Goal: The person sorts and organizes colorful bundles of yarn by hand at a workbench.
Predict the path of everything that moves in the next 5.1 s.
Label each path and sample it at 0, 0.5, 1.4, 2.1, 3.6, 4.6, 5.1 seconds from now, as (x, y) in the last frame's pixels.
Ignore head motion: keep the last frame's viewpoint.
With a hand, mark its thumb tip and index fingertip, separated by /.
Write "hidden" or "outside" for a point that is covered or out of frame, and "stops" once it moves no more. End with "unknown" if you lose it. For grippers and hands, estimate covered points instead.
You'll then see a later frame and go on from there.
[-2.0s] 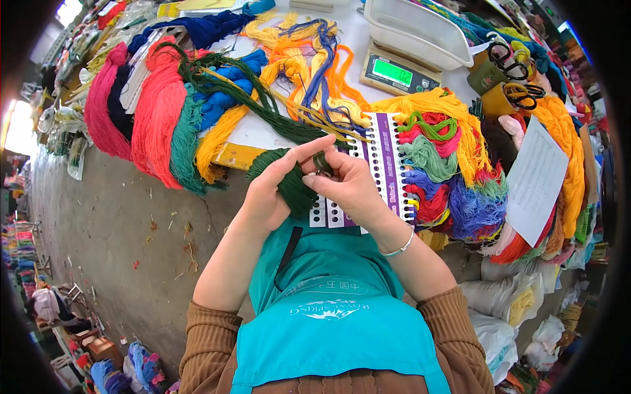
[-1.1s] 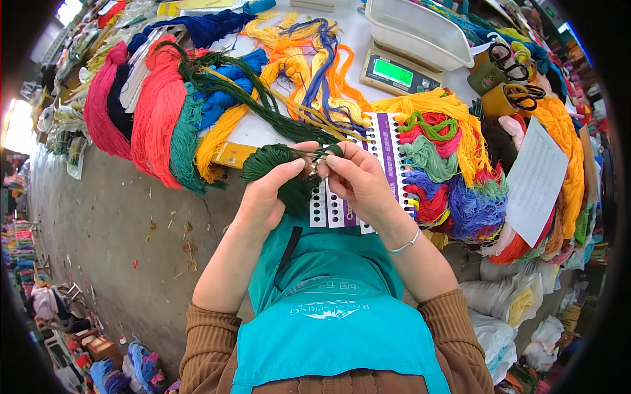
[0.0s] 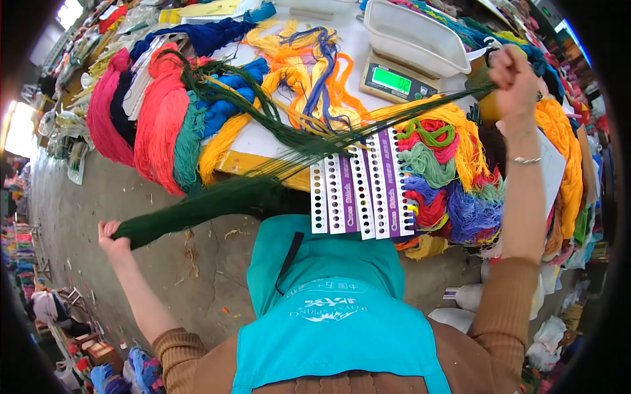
thick dark green yarn skein: (187, 212) (154, 230) (328, 157) (336, 151) (339, 153) (276, 161) (307, 162)
thin bunch of dark green strands: (434, 103) (472, 127) (452, 146) (447, 147) (447, 147) (344, 159) (358, 156)
left hand: (101, 219)/(103, 230) (135, 199)/(148, 162) (367, 148)/(368, 152) (377, 153)/(378, 158) (382, 161)/(380, 165) (309, 158)/(310, 150) (343, 159)/(339, 159)
right hand: (510, 47)/(511, 59) (510, 73)/(506, 60) (386, 153)/(384, 149) (384, 154)/(385, 151) (377, 149)/(379, 144) (383, 159)/(380, 147) (382, 155)/(382, 152)

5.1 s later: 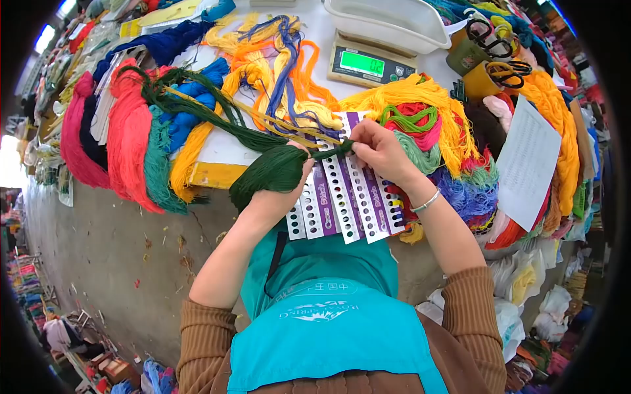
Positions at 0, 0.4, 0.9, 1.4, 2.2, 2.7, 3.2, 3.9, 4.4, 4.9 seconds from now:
thick dark green yarn skein: (271, 169) (225, 146) (152, 130) (145, 178) (176, 280) (146, 363) (216, 306) (256, 289) (365, 345) (457, 320)
thin bunch of dark green strands: (330, 152) (292, 152) (249, 85) (221, 106) hidden hidden hidden hidden hidden hidden
white and purple thread organizer card: (370, 182) (371, 192) (372, 198) (368, 191) (364, 174) stops
left hand: (310, 161)/(306, 161) (263, 149)/(263, 144) (138, 50)/(147, 48) (134, 131)/(147, 87) (167, 242)/(171, 235) (178, 367)/(175, 295) (229, 325)/(237, 288) (260, 285)/(263, 265) outside/(397, 389) (459, 339)/(491, 323)
right hand: (355, 149)/(355, 146) (343, 162)/(347, 149) (344, 158)/(347, 144) (306, 161)/(304, 138) (181, 275)/(161, 270) (223, 265)/(217, 251) (230, 282)/(229, 274) (266, 290)/(271, 257) (385, 300)/(399, 270) (429, 312)/(461, 299)

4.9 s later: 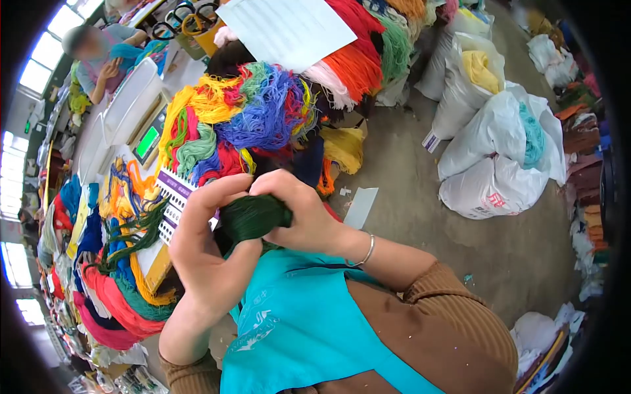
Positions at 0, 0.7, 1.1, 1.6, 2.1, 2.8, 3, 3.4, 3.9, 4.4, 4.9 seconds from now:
thick dark green yarn skein: (251, 217) (378, 175) (399, 109) (408, 5) hidden hidden hidden hidden hidden hidden (354, 8)
dark green and mustard yarn lengths: (133, 234) (133, 234) (133, 234) (133, 234) (133, 234) (133, 234) (125, 250) (132, 205) (121, 222) (118, 204) (125, 211)
left hand: (247, 236)/(241, 184) (184, 198)/(187, 185) (217, 190)/(223, 175) (168, 211)/(174, 203) (129, 250)/(133, 245) (101, 285)/(95, 288) stops
right hand: (260, 232)/(257, 191) (397, 144)/(388, 140) (382, 106)/(374, 96) outside outside (120, 182)/(112, 183) (123, 265)/(120, 264) (121, 220)/(122, 215) (117, 231)/(117, 228) (116, 218)/(116, 214) (205, 134)/(198, 117)

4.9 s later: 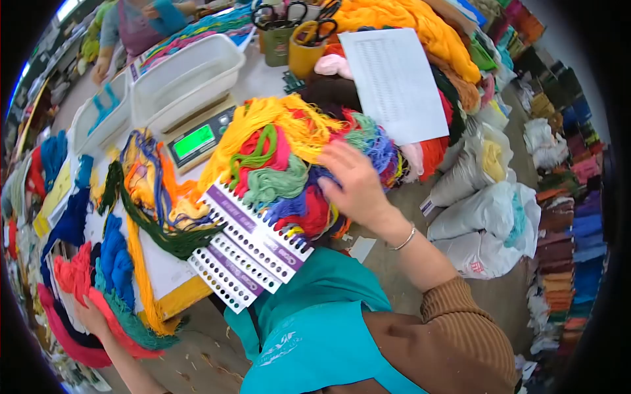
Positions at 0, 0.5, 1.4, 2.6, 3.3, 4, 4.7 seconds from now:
thick coral yarn skein: (94, 305) (94, 305) (94, 305) (94, 305) (94, 305) (95, 310) (88, 320)
left hand: (82, 294)/(71, 294) (178, 284)/(165, 268) (178, 277)/(168, 268) unknown
right hand: (326, 182)/(325, 160) (361, 153)/(371, 130) (371, 133)/(380, 114) (367, 132)/(376, 115) (273, 207)/(265, 191) (270, 201)/(263, 189) (269, 202)/(263, 190)

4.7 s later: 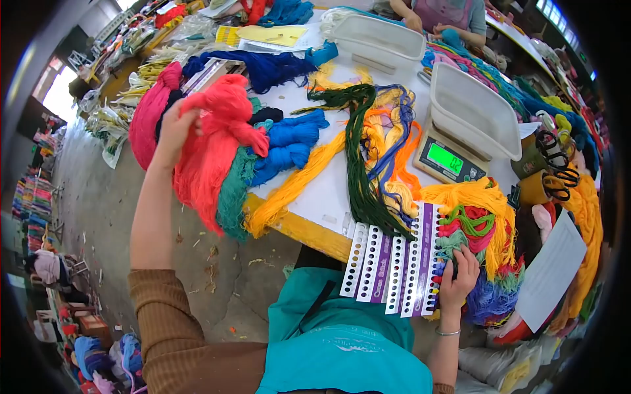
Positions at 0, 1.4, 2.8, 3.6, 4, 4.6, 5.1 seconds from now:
thin coral yarn bundle: hidden hidden (285, 354) (304, 293) (331, 298) (331, 288) (334, 276)
left hand: (197, 110)/(201, 105) (233, 130)/(230, 122) (132, 330)/(169, 316) (259, 273)/(272, 269) (307, 294)/(330, 289) (319, 283)/(328, 264) (331, 273)/(335, 255)
right hand: (453, 262)/(458, 252) (452, 263)/(458, 253) (460, 279)/(471, 271) (337, 327)/(332, 324) (331, 324)/(328, 317) (341, 314)/(339, 293) (346, 287)/(340, 281)

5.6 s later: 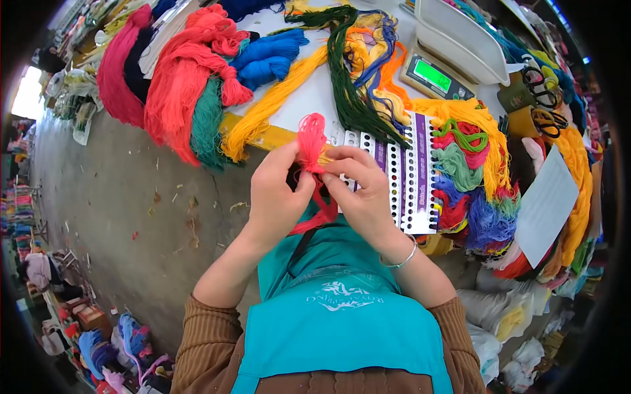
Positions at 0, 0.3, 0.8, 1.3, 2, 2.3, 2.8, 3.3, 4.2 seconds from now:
thin coral yarn bundle: (313, 167) (311, 159) (240, 171) (231, 130) (285, 159) (285, 161) outside outside (446, 23)
thick coral yarn skein: (179, 84) (179, 84) (179, 84) (179, 84) (179, 84) (179, 84) (179, 84) (179, 84) (159, 57)
left hand: (304, 166)/(308, 147) (296, 163)/(303, 142) (208, 152)/(209, 146) (147, 186)/(153, 191) (253, 182)/(258, 192) (268, 164)/(272, 159) (235, 143)/(242, 132) (205, 119)/(213, 113) (146, 17)/(155, 14)
right hand: (329, 176)/(328, 169) (336, 152)/(331, 155) (283, 177)/(282, 175) (352, 82)/(345, 91) (327, 158)/(322, 145) (286, 187)/(296, 180) unknown

